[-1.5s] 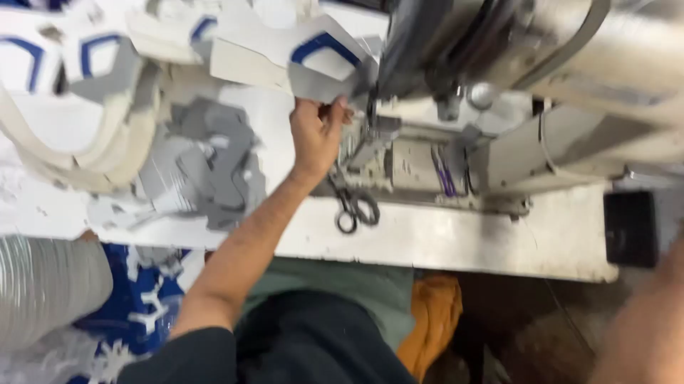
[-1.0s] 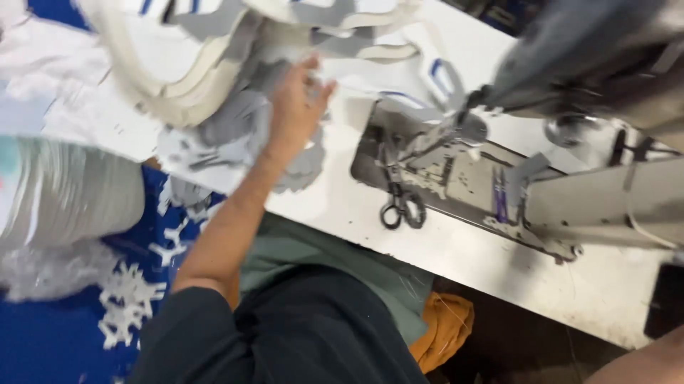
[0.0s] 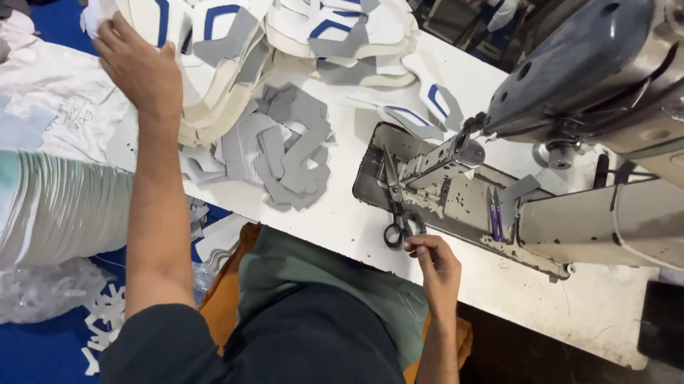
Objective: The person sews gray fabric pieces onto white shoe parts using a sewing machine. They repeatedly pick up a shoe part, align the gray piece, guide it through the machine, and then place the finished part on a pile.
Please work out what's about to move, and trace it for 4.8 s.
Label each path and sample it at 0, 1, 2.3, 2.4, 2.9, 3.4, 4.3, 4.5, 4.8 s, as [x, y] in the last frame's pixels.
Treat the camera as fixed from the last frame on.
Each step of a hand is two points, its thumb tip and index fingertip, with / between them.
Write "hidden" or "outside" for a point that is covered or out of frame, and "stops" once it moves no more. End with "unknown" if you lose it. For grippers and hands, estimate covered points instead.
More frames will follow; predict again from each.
white shoe upper with blue trim: [187, 51] [411, 218] [394, 226] [394, 227] [398, 221] [399, 222] [415, 206] [413, 196] [421, 188]
gray fabric piece: hidden hidden [359, 218] [360, 218] [367, 221] [372, 230] [403, 185] [406, 176] [415, 170]
left hand: [171, 46]/[117, 14] [388, 235]/[386, 210] [360, 232]/[353, 220] [360, 232]/[353, 220] [346, 223]/[345, 215] [379, 223]/[369, 215] [442, 169]/[444, 170] [445, 160]/[448, 160] [448, 147]/[443, 142]
right hand: [420, 245]/[414, 240] [411, 256]/[438, 231] [391, 236]/[391, 222] [382, 242]/[390, 222] [387, 250]/[400, 224] [388, 262]/[409, 231] [398, 223]/[423, 209] [405, 212]/[428, 197] [420, 208]/[440, 199]

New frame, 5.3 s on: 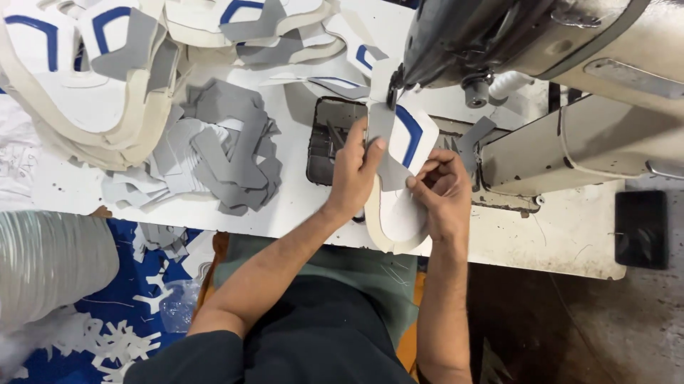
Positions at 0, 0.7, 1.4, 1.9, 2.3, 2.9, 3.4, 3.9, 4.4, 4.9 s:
white shoe upper with blue trim: [347, 68] [347, 68] [282, 40] outside [249, 12] stops
white shoe upper with blue trim: [400, 160] [411, 151] [411, 151] [411, 151] [406, 155] [401, 147] [399, 144] [397, 134] [391, 127] [376, 118]
gray fabric piece: [383, 144] [390, 139] [390, 139] [390, 139] [384, 138] [380, 127] [382, 133] [386, 118] [384, 108] [385, 96]
black-handled scissors: [340, 144] [340, 144] [362, 193] [350, 188] [362, 190] stops
left hand: [383, 141]/[377, 119] [339, 119]/[346, 110] [316, 85]/[313, 88] outside/[259, 2] [386, 146]/[366, 104] [397, 146]/[377, 102] [378, 128]/[373, 104] [377, 94]/[376, 76] [387, 121]/[371, 87] [383, 101]/[385, 68]
right hand: [407, 180]/[425, 155] [354, 245]/[343, 225] [351, 218]/[358, 208] [348, 204]/[364, 190] [467, 194]/[466, 190] [413, 164]/[415, 151] [407, 162]/[410, 159] [407, 142]/[412, 145] [397, 137]/[402, 148] [388, 126]/[387, 136]

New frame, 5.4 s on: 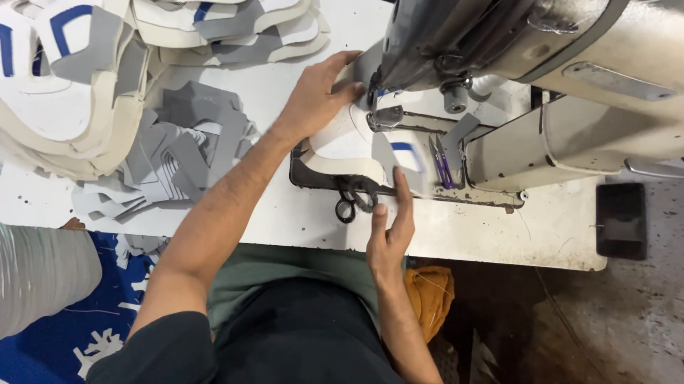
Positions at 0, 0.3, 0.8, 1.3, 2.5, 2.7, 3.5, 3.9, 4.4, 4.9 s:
white shoe upper with blue trim: [363, 133] [377, 127] [374, 111] [358, 100] [326, 61] [345, 50] [336, 73] stops
white shoe upper with blue trim: [45, 80] [45, 80] [45, 80] [45, 80] [45, 80] [45, 80] [56, 94] [61, 73] [355, 213] [339, 206]
gray fabric piece: [366, 80] [362, 71] [330, 87] [318, 96] [328, 78] [338, 60] [349, 88] stops
left hand: [364, 87]/[363, 54] [361, 86]/[360, 57] [350, 114]/[338, 93] [336, 101]/[332, 90] [344, 91]/[339, 88] [349, 69]/[342, 66] [65, 102]/outside [58, 90]/outside [329, 233]/[330, 204] [247, 194]/[210, 185]
right hand: [380, 201]/[399, 171] [391, 191]/[410, 164] [388, 163]/[402, 137] [409, 138]/[413, 118] unknown

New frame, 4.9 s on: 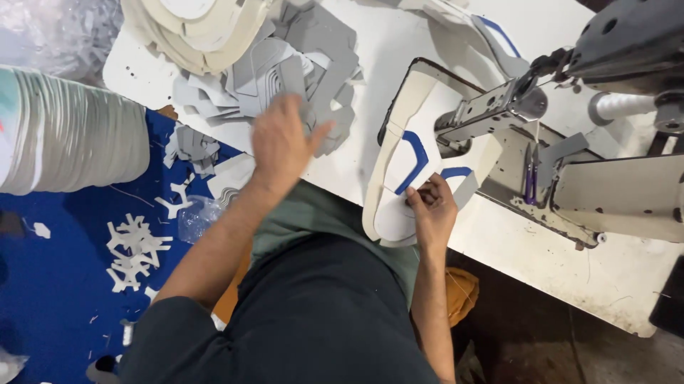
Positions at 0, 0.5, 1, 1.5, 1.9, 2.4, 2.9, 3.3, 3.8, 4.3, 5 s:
white shoe upper with blue trim: [425, 171] [421, 169] [421, 170] [418, 172] [420, 169] [423, 167] [420, 172] [454, 172] [447, 143] [480, 147] [502, 136]
gray fabric piece: hidden [313, 78] [373, 159] [376, 161] [380, 157] [390, 163] [385, 175] [419, 170] [436, 119] [472, 130] [497, 114]
left hand: [331, 125]/[299, 101] [329, 111]/[313, 89] [366, 174]/[364, 165] [375, 173]/[370, 168] [369, 165]/[365, 153] [393, 179]/[384, 160] [397, 153]/[390, 142] [462, 153]/[446, 144] [490, 100]/[490, 105] [505, 92]/[482, 77] [509, 89]/[507, 61]
right hand: [410, 189]/[422, 174] [406, 187]/[416, 172] [415, 180]/[413, 167] [410, 181]/[409, 167] [397, 191]/[413, 165] [406, 199]/[426, 172] [400, 209]/[421, 181] [412, 209]/[441, 197] [425, 161]/[450, 149] [480, 166]/[501, 157] [512, 150]/[541, 130]

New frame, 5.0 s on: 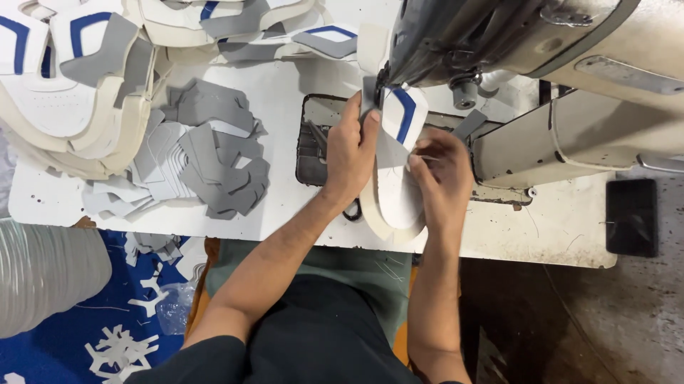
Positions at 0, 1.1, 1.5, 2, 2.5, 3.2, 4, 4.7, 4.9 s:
white shoe upper with blue trim: [321, 43] [292, 36] [240, 4] [151, 18] stops
white shoe upper with blue trim: [393, 149] [403, 141] [403, 141] [394, 148] [397, 146] [389, 139] [373, 131] [361, 137] [368, 140]
gray fabric piece: [326, 47] [314, 58] outside [187, 3] [174, 7] stops
gray fabric piece: [379, 133] [382, 126] [382, 126] [373, 124] [367, 125] [372, 121] [371, 106] [360, 84] [368, 76]
black-handled scissors: [344, 190] [359, 156] [352, 182] [348, 201] stops
left hand: [376, 112]/[368, 90] [327, 57]/[321, 57] outside/[254, 8] [371, 129]/[346, 91] [388, 145]/[363, 94] [365, 122]/[357, 99] [367, 121]/[356, 100] [360, 97]/[352, 69] [361, 96]/[352, 70]
right hand: [403, 159]/[419, 135] [347, 181]/[358, 183] [350, 200]/[364, 180] [461, 185]/[428, 172] [462, 167]/[455, 152] [398, 151]/[401, 154] [380, 140]/[380, 153] [403, 190]/[395, 177] [392, 206]/[411, 177]

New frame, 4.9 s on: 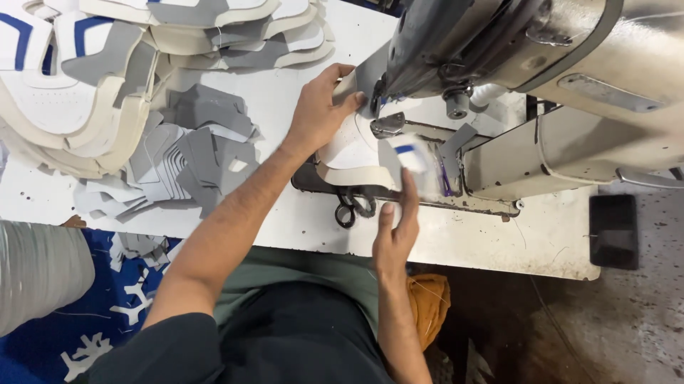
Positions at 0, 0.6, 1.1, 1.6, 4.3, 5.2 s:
white shoe upper with blue trim: [369, 139] [385, 129] [383, 109] [381, 108] [321, 76] [321, 76]
white shoe upper with blue trim: [49, 77] [49, 77] [49, 77] [49, 77] [83, 58] [342, 187]
gray fabric piece: [370, 80] [369, 70] [349, 72] [339, 70] [321, 103] [321, 103]
left hand: [363, 97]/[356, 73] [359, 93]/[350, 73] [362, 93]/[358, 75] [355, 91]/[338, 69] [69, 60]/[6, 69] [330, 212]/[328, 191]
right hand: [390, 201]/[408, 174] [412, 180]/[425, 155] [392, 166]/[410, 138] [408, 151]/[422, 127] [619, 207]/[604, 198] [428, 234]/[459, 219]

